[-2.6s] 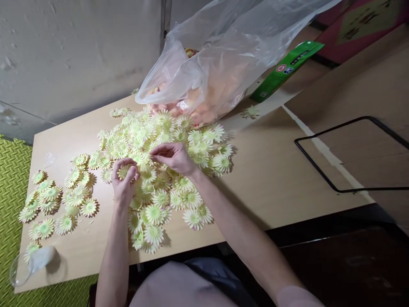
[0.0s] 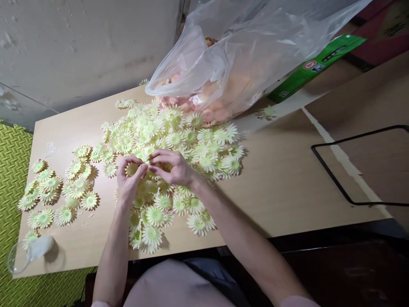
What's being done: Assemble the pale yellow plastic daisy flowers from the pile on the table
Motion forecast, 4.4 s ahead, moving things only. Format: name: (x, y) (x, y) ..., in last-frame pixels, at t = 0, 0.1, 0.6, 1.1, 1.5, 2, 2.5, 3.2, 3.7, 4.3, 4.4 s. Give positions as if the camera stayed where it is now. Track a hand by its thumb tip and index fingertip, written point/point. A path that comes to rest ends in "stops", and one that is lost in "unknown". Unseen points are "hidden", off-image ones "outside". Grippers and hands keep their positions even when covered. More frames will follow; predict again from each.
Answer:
pale yellow plastic daisy: (135, 168) (136, 168) (137, 169) (138, 170) (138, 170) (120, 168) (120, 170) (158, 164) (109, 154) stops
pale yellow plastic daisy: (151, 236) (151, 236) (151, 236) (151, 236) (151, 236) (151, 236) (151, 236) (151, 236) (152, 238) (138, 269) (138, 269)
left hand: (146, 165)/(141, 165) (147, 165)/(142, 164) (149, 166)/(147, 162) (149, 167)/(147, 162) (150, 168)/(145, 163) (133, 160)/(124, 155) (134, 168)/(126, 155) (170, 176)/(164, 146) (111, 151)/(114, 163) stops
right hand: (150, 169)/(148, 170) (150, 170)/(149, 171) (152, 173)/(149, 173) (152, 164)/(150, 167) (153, 164)/(150, 165) (167, 144)/(167, 145) (169, 145)/(163, 161) (165, 169)/(156, 162) (143, 233)/(130, 180) (149, 214)/(147, 177) (145, 265)/(135, 245)

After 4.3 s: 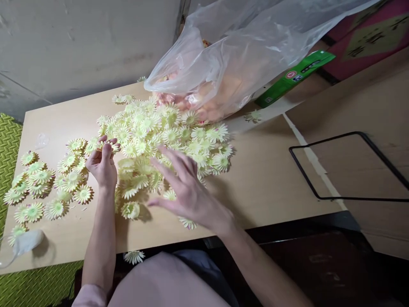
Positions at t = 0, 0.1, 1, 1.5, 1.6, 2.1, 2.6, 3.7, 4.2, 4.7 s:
pale yellow plastic daisy: (107, 147) (108, 145) (112, 147) (115, 146) (114, 145) (118, 149) (122, 147) (147, 154) (150, 152) (154, 158)
heap of pale yellow plastic daisies: (163, 151) (163, 151) (162, 154) (163, 153) (163, 153) (163, 153) (161, 144) (158, 137) stops
left hand: (108, 144)/(111, 154) (109, 145)/(111, 152) (118, 148)/(118, 151) (120, 149)/(118, 141) (121, 150)/(114, 136) (120, 149)/(117, 140) (117, 147)/(123, 139) (150, 165)/(142, 139) (157, 168)/(148, 142) (155, 165)/(159, 148)
right hand: (144, 205)/(144, 168) (139, 253)/(129, 235) (142, 222)/(132, 206) (143, 278)/(147, 281) (143, 277)/(144, 278) (171, 212)/(158, 193) (153, 196)/(150, 172) (145, 169)/(139, 147) (152, 159)/(148, 159) (152, 164)/(145, 157)

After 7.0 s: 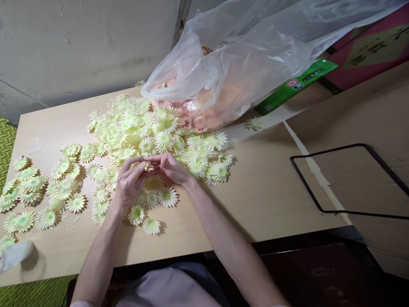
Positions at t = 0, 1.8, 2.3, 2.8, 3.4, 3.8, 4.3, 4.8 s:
pale yellow plastic daisy: (149, 167) (133, 161) (127, 157) (125, 160) (122, 163) (121, 163) (140, 167) (156, 173)
heap of pale yellow plastic daisies: (155, 145) (155, 145) (155, 145) (155, 145) (152, 145) (149, 139) stops
left hand: (146, 171)/(154, 163) (140, 164)/(139, 150) (134, 162)/(124, 144) (135, 162)/(126, 146) (126, 163)/(126, 153) (126, 164)/(122, 151) (147, 173)/(139, 150) (160, 181)/(159, 158)

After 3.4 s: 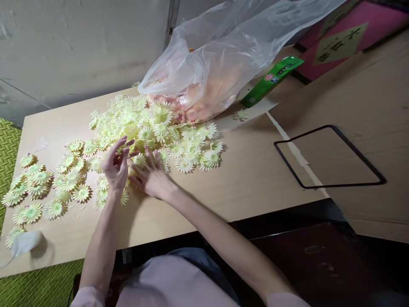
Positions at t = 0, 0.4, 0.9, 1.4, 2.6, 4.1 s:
pale yellow plastic daisy: (124, 151) (123, 150) (140, 152) (154, 158) (149, 158) (154, 152)
left hand: (127, 151)/(127, 141) (127, 151)/(124, 139) (146, 159)/(139, 137) (158, 166)/(156, 142) (155, 162)/(155, 145) (154, 161)/(157, 146)
right hand: (131, 178)/(127, 160) (133, 156)/(127, 141) (157, 147)/(153, 150) (154, 164)/(149, 158) (158, 153)/(148, 151) (157, 156)/(157, 152)

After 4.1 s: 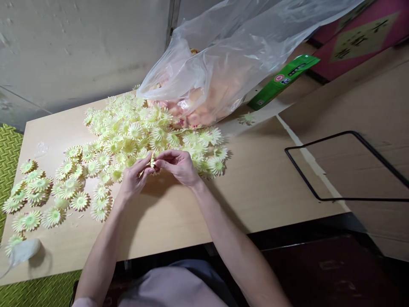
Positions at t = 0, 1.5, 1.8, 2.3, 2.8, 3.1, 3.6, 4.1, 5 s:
left hand: (153, 170)/(156, 154) (153, 171)/(153, 166) (152, 170)/(154, 166) (149, 165)/(151, 173) (143, 162)/(146, 166) (143, 162)/(143, 167) (153, 167)/(149, 164) (148, 164)/(146, 166) (154, 167)/(149, 167)
right hand: (156, 166)/(156, 160) (155, 174)/(156, 161) (156, 166)/(155, 160) (157, 165)/(160, 161) (158, 166)/(164, 161) (163, 165)/(170, 157) (156, 165)/(159, 161) (155, 166)/(155, 162) (154, 168)/(155, 163)

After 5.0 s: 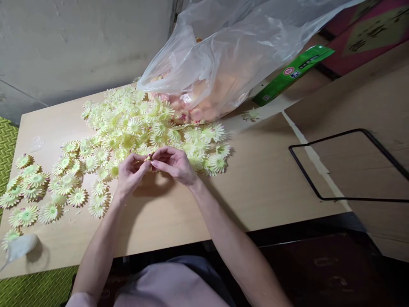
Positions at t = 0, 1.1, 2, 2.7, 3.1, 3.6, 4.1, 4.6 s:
left hand: (153, 163)/(148, 163) (153, 164)/(148, 164) (148, 159)/(149, 161) (149, 164)/(151, 160) (149, 164)/(152, 160) (147, 161)/(146, 159) (146, 160)/(139, 155) (149, 163)/(146, 155)

